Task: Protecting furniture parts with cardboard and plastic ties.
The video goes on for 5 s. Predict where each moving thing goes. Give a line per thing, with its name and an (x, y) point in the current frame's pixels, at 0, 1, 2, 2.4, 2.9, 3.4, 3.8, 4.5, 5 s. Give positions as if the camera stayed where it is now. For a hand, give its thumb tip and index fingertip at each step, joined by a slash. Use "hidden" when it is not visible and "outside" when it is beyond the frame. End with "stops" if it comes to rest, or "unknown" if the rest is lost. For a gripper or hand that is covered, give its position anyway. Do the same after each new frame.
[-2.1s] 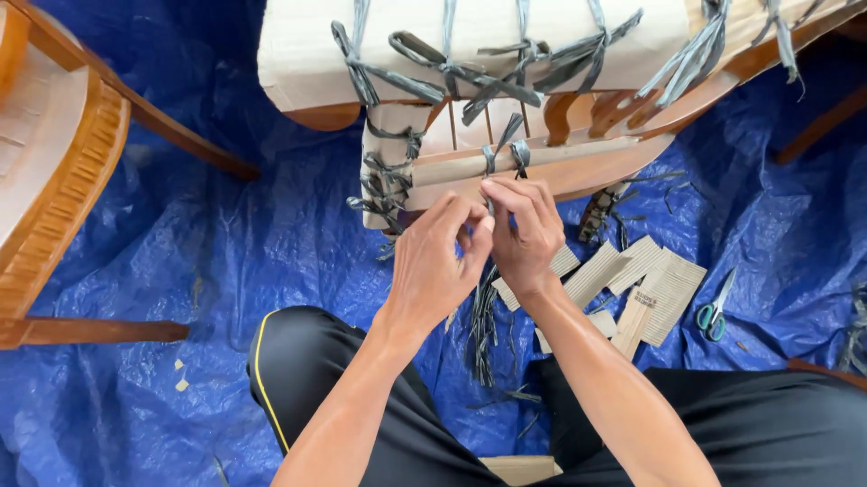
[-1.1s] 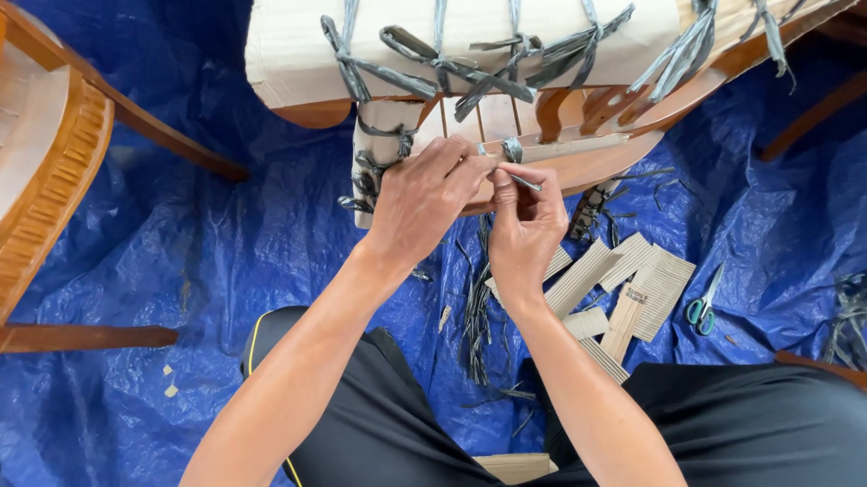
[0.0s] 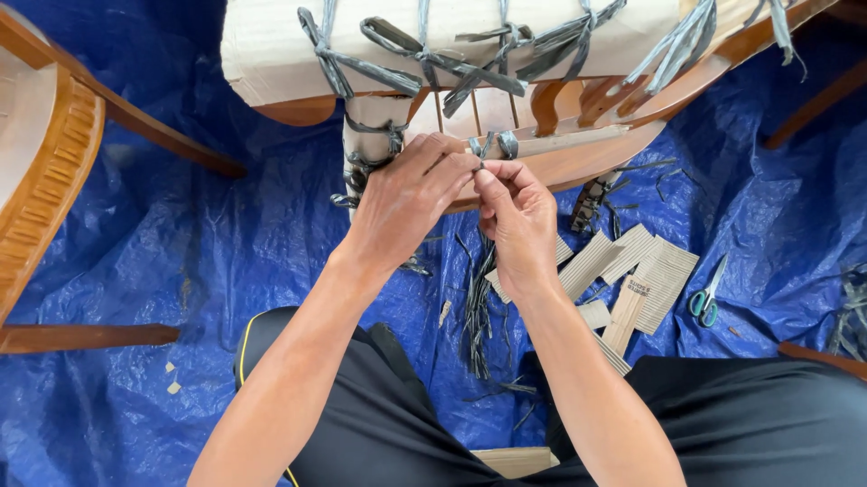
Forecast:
thin grey plastic tie: hidden hidden hidden (479, 208) (500, 183) (468, 116) (449, 134) (408, 173) (405, 152)
left hand: (466, 178)/(468, 162) (481, 177)/(485, 167) (469, 155)/(475, 144) (428, 165)/(435, 129) (463, 165)/(434, 129) (475, 159)/(442, 147) (459, 163)/(430, 132) (410, 193)/(406, 180) (415, 198)/(421, 178)
right hand: (482, 172)/(481, 171) (512, 284)/(516, 282) (521, 306)/(526, 308) (466, 222)/(465, 220) (438, 168)/(430, 170) (442, 163)/(428, 158) (424, 189)/(418, 188) (439, 170)/(433, 175) (405, 94)/(404, 126)

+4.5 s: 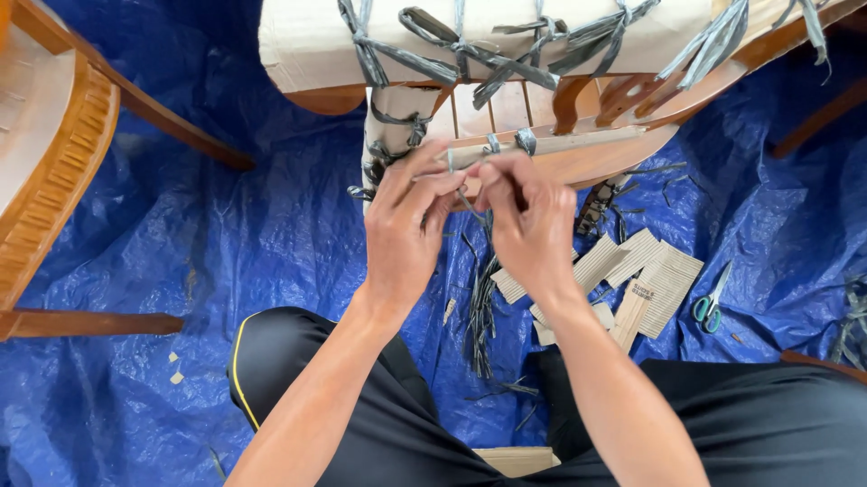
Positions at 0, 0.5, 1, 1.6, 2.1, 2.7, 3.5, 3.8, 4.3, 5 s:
thin grey plastic tie: (454, 169) (451, 147) hidden hidden (457, 169) (451, 159) (445, 172) (436, 173) (451, 154) (452, 147)
left hand: (455, 189)/(454, 175) (455, 194)/(464, 174) (460, 187)/(459, 169) (460, 187)/(460, 158) (466, 201)/(459, 201) (456, 188)/(456, 190) (451, 187)/(451, 188) (445, 187)/(448, 189) (460, 190)/(446, 175) (446, 203)/(443, 205)
right hand: (486, 167)/(477, 172) (458, 88)/(453, 121) (504, 183)/(492, 183) (443, 172)/(440, 177) (464, 208)/(456, 201) (482, 179)/(462, 151) (454, 188)/(455, 156) (450, 192)/(436, 164) (451, 112)/(455, 105) (461, 82)/(467, 79)

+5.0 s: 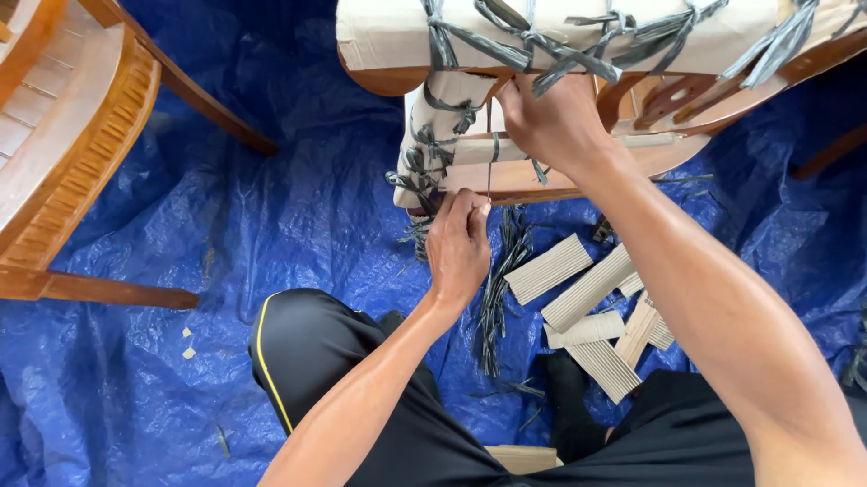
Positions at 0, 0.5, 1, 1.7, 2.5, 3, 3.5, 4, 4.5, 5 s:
thin grey plastic tie: (493, 152) (494, 167) (503, 154) (489, 156) (494, 155) (501, 156) (495, 152) (494, 148) (496, 148) (514, 145)
left hand: (481, 206)/(478, 207) (485, 195)/(481, 196) (496, 158)/(492, 150) (481, 159)/(475, 160) (500, 170)/(471, 136) (492, 165)/(475, 137) (486, 163)/(486, 142) (474, 179)/(477, 174) (485, 198)/(477, 193) (478, 192)/(472, 190)
right hand: (508, 88)/(513, 86) (497, 142)/(496, 134) (503, 163)/(494, 152) (496, 145)/(495, 147) (493, 153)/(501, 151) (508, 165)/(509, 157) (500, 175)/(501, 161) (517, 142)/(517, 134) (538, 154)/(548, 140) (518, 296)/(529, 287)

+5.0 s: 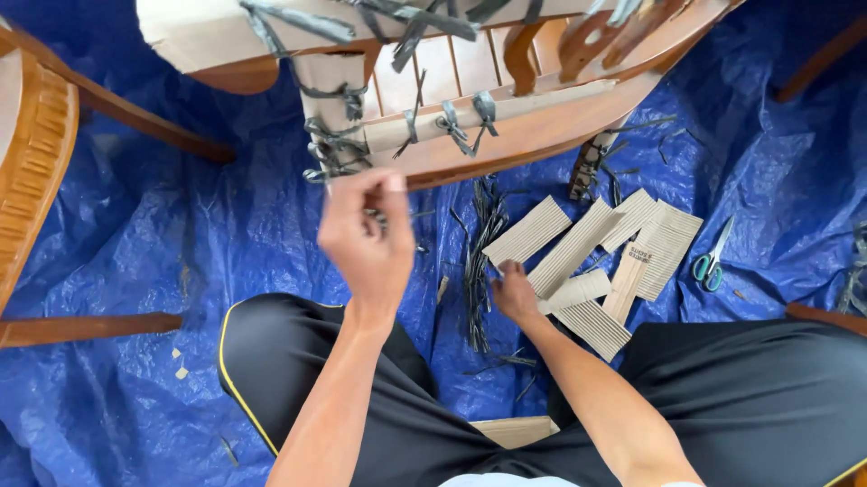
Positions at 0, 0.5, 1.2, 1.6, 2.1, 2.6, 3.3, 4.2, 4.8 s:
wooden chair partly wrapped in cardboard: (515, 64) (502, 77) (478, 75) (457, 63) (469, 80) (479, 91) (467, 74) (460, 67) (460, 67)
grey plastic tie: hidden hidden hidden hidden hidden hidden hidden (581, 266) (613, 188)
left hand: (396, 181)/(390, 180) (365, 167)/(293, 118) (339, 157)/(286, 101) (339, 124)/(282, 79) (315, 140)/(230, 84) (326, 139)/(238, 89) (328, 134)/(228, 82) (585, 278)/(569, 254) (617, 195)/(604, 192)
right hand: (497, 271)/(506, 260) (697, 60)/(715, 29) (649, 79)/(674, 69) (639, 89)/(677, 67) (545, 261)/(547, 260) (491, 303)/(504, 302) (510, 302)/(517, 296) (595, 260)/(596, 273) (619, 196)/(619, 179)

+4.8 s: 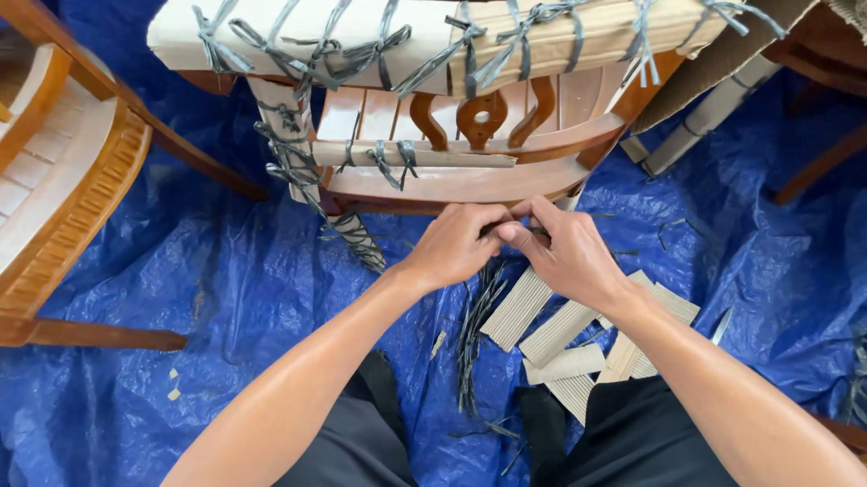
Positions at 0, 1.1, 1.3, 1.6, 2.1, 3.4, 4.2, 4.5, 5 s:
grey plastic tie: (507, 225) (559, 195) (560, 193) (615, 243) (611, 252) (572, 249) hidden hidden hidden
short curled corrugated cardboard piece: (565, 364) (565, 364) (565, 364) (565, 364) (573, 370) (535, 172) (521, 158) (529, 155) (525, 152)
left hand: (510, 231)/(506, 229) (472, 152)/(458, 151) (507, 198)/(498, 193) (522, 330)/(527, 323) (563, 404)/(575, 397) (503, 192)/(507, 183) (499, 174)/(494, 168) (512, 162)/(515, 160) (523, 149)/(525, 147)
right hand: (504, 229)/(512, 218) (566, 194)/(556, 204) (576, 201)/(567, 207) (624, 248)/(615, 252) (623, 255)/(623, 256) (538, 187)/(523, 195) (554, 134)/(535, 159) (568, 128)/(546, 152) (579, 120)/(555, 148)

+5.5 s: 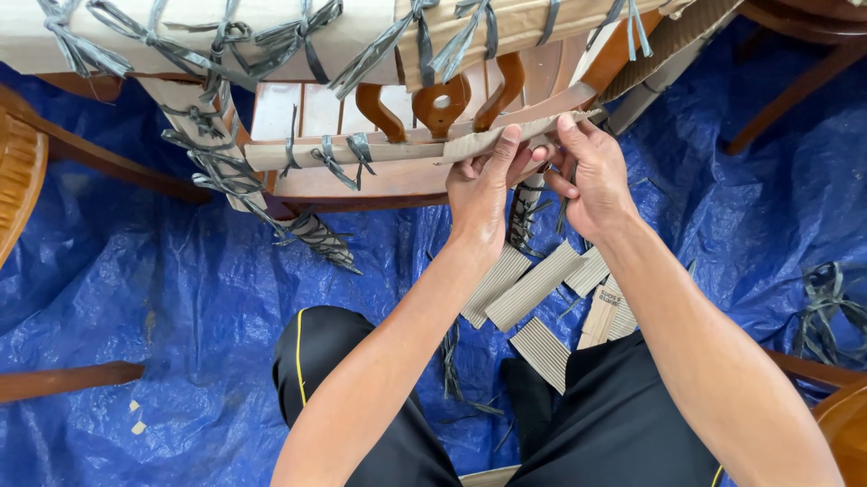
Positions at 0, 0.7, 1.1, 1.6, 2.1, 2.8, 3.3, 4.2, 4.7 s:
grey plastic tie: (562, 203) (568, 163) (470, 190) (439, 151) (427, 123) (397, 163) (402, 161) (386, 156) (391, 174)
short curled corrugated cardboard piece: (522, 138) (486, 252) (473, 319) (461, 316) stops
left hand: (512, 133)/(509, 126) (487, 255)/(486, 259) (474, 282)/(451, 272) (411, 136)/(398, 76) (418, 118)/(407, 108) (390, 174)/(394, 158) (393, 171)/(393, 154) (389, 174)/(382, 159) (393, 192)/(395, 148)
right hand: (567, 113)/(550, 120) (574, 156)/(559, 164) (466, 184)/(461, 186) (430, 146)/(430, 122) (425, 139)/(421, 144) (413, 169)/(415, 176) (432, 143)/(411, 140) (423, 140)/(407, 133) (397, 174)/(390, 170)

